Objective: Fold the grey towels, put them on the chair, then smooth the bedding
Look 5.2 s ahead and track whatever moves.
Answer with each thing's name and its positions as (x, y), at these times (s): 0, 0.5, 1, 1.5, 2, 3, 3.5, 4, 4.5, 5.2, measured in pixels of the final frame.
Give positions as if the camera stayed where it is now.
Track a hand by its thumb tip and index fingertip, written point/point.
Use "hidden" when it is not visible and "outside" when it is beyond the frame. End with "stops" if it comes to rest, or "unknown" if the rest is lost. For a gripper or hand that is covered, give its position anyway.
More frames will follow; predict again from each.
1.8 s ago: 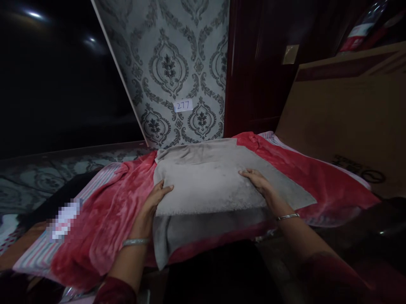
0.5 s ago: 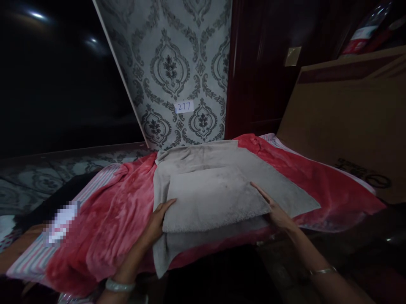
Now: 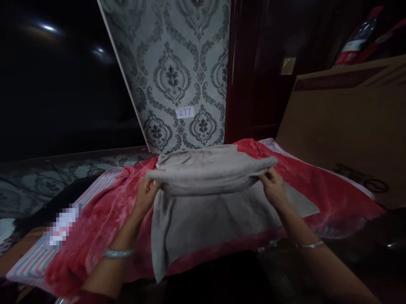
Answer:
folded grey towel: (211, 177) (207, 204) (205, 202) (205, 202) (205, 202) (205, 202) (205, 202) (205, 202) (208, 200) (209, 179)
right hand: (255, 171)/(253, 167) (238, 178)/(237, 175) (218, 187)/(218, 177) (217, 185)/(218, 176) (219, 185)/(221, 176) unknown

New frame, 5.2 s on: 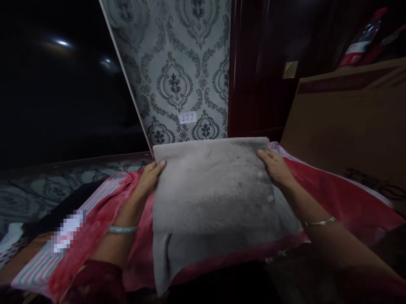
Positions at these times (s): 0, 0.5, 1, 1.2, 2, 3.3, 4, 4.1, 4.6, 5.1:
folded grey towel: (213, 186) (212, 201) (213, 201) (214, 210) (214, 210) (214, 210) (211, 211) (211, 212) (211, 211) (214, 208)
left hand: (167, 164)/(168, 166) (187, 189)/(179, 182) (179, 186)/(174, 178) (179, 196)/(176, 188) (213, 192)/(209, 182) (200, 200)/(197, 189) (181, 198)/(179, 200) (182, 198)/(180, 199) (183, 199)/(181, 199) (183, 200)/(180, 195)
right hand: (254, 152)/(250, 158) (237, 182)/(241, 178) (238, 182)/(240, 173) (240, 191)/(242, 182) (221, 188)/(220, 180) (242, 195)/(242, 184) (243, 191)/(242, 194) (241, 192)/(241, 195) (243, 190)/(243, 189) (250, 203)/(251, 194)

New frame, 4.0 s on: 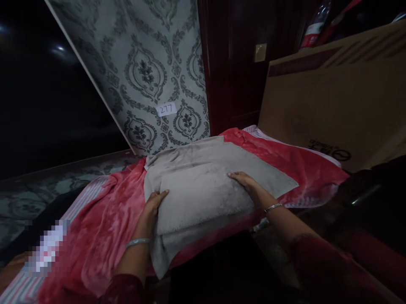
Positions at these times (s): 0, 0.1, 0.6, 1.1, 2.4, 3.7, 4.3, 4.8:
left hand: (170, 191)/(169, 193) (170, 191)/(169, 192) (172, 192)/(170, 192) (172, 193)/(169, 189) (212, 194)/(208, 182) (217, 174)/(214, 166) (168, 185)/(164, 179) (168, 192)/(163, 188)
right hand: (227, 175)/(227, 178) (225, 176)/(226, 178) (227, 173)/(227, 173) (234, 184)/(234, 176) (238, 180)/(234, 181) (222, 165)/(224, 163) (221, 167)/(226, 164) (234, 181)/(232, 180)

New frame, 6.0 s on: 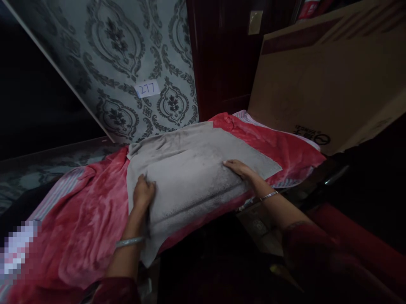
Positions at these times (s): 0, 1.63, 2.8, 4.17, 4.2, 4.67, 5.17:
folded grey towel: (190, 182) (189, 184) (190, 184) (192, 175) (193, 175) (193, 182) (194, 161)
left hand: (155, 181)/(148, 172) (158, 173)/(155, 173) (194, 162)/(192, 153) (183, 154)/(178, 156) (183, 155)/(178, 156) (185, 157)/(180, 156) (168, 135)/(166, 138)

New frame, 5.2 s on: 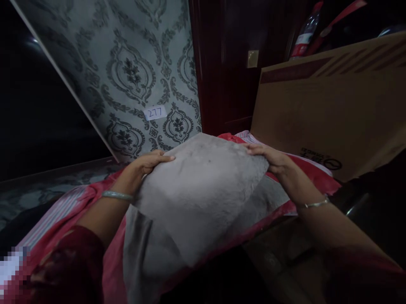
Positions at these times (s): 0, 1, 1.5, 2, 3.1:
folded grey towel: (200, 187) (194, 207) (214, 172) (315, 212) outside
left hand: (174, 159)/(172, 162) (174, 194)/(171, 186) unknown
right hand: (243, 151)/(236, 146) (224, 197)/(221, 187) (229, 198)/(226, 175) outside unknown

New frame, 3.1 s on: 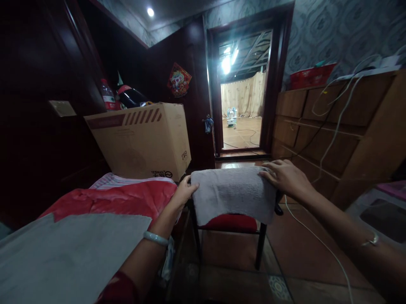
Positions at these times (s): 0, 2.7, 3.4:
right hand: (258, 172)/(259, 167) outside outside

